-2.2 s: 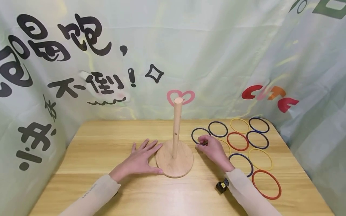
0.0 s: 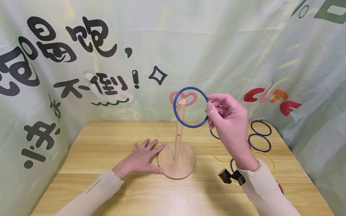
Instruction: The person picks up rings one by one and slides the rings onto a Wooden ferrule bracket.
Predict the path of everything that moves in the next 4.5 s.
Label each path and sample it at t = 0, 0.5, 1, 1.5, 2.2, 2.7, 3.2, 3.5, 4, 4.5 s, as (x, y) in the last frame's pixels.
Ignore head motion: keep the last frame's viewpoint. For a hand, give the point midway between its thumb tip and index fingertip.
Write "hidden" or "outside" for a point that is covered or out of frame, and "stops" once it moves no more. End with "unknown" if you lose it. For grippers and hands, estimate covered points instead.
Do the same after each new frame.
blue plastic ring: (191, 107) (183, 122) (178, 143) (177, 155) stops
yellow plastic ring: (222, 152) (222, 152) (222, 152) (222, 152) (222, 152) (222, 152) (216, 150) (211, 152) (202, 153) (189, 156)
right hand: (210, 102) (198, 117) (192, 141) (190, 152) (205, 149) (219, 153) (214, 157) (211, 155) (207, 157) (201, 146)

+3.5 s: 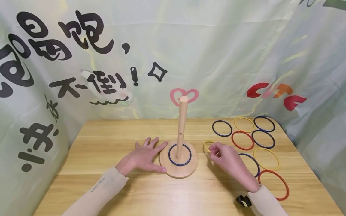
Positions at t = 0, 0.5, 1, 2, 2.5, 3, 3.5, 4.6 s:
yellow plastic ring: (214, 150) (205, 152) (192, 158) (183, 110) (181, 131) (180, 148) (180, 155) (180, 155)
right hand: (214, 153) (210, 156) (205, 147) (199, 106) (195, 126) (192, 141) (191, 149) (217, 136)

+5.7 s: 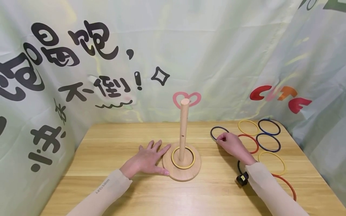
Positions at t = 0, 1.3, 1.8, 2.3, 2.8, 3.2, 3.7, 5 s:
blue plastic ring: (220, 134) (202, 160) (201, 128) (191, 113) (186, 128) (183, 146) (184, 156) (184, 158)
right hand: (220, 142) (216, 150) (222, 119) (210, 107) (201, 123) (197, 141) (196, 151) (240, 125)

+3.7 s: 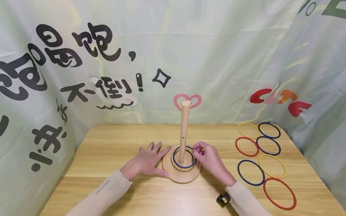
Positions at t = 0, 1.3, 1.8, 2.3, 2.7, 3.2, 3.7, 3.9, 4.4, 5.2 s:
yellow plastic ring: (249, 131) (249, 131) (246, 130) (234, 131) (215, 134) (206, 145) (215, 140) (218, 128) (191, 112) (181, 146)
right hand: (196, 152) (240, 127) (244, 135) (234, 135) (217, 137) (214, 141) (230, 133) (231, 122) (209, 107) (196, 143)

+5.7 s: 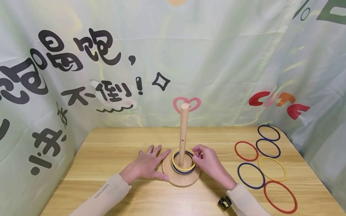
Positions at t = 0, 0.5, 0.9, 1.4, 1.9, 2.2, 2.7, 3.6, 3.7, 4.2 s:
blue plastic ring: (251, 176) (251, 176) (251, 176) (251, 176) (246, 173) (237, 171) (220, 173) (191, 174) (186, 167) (186, 121)
right hand: (197, 156) (199, 157) (214, 159) (238, 175) (241, 177) (237, 179) (228, 179) (206, 163) (202, 156) (204, 115)

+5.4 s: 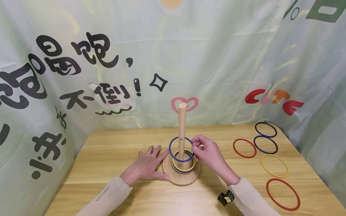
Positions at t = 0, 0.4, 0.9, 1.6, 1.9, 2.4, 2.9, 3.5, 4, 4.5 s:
blue plastic ring: (182, 149) (184, 156) (185, 159) stops
red plastic ring: (244, 148) (244, 148) (244, 148) (244, 148) (244, 148) (243, 148) (229, 151) (215, 160) (194, 171) (179, 147)
right hand: (195, 146) (196, 153) (198, 156) (230, 148) (238, 149) (237, 152) (227, 158) (220, 161) (205, 163) (195, 135)

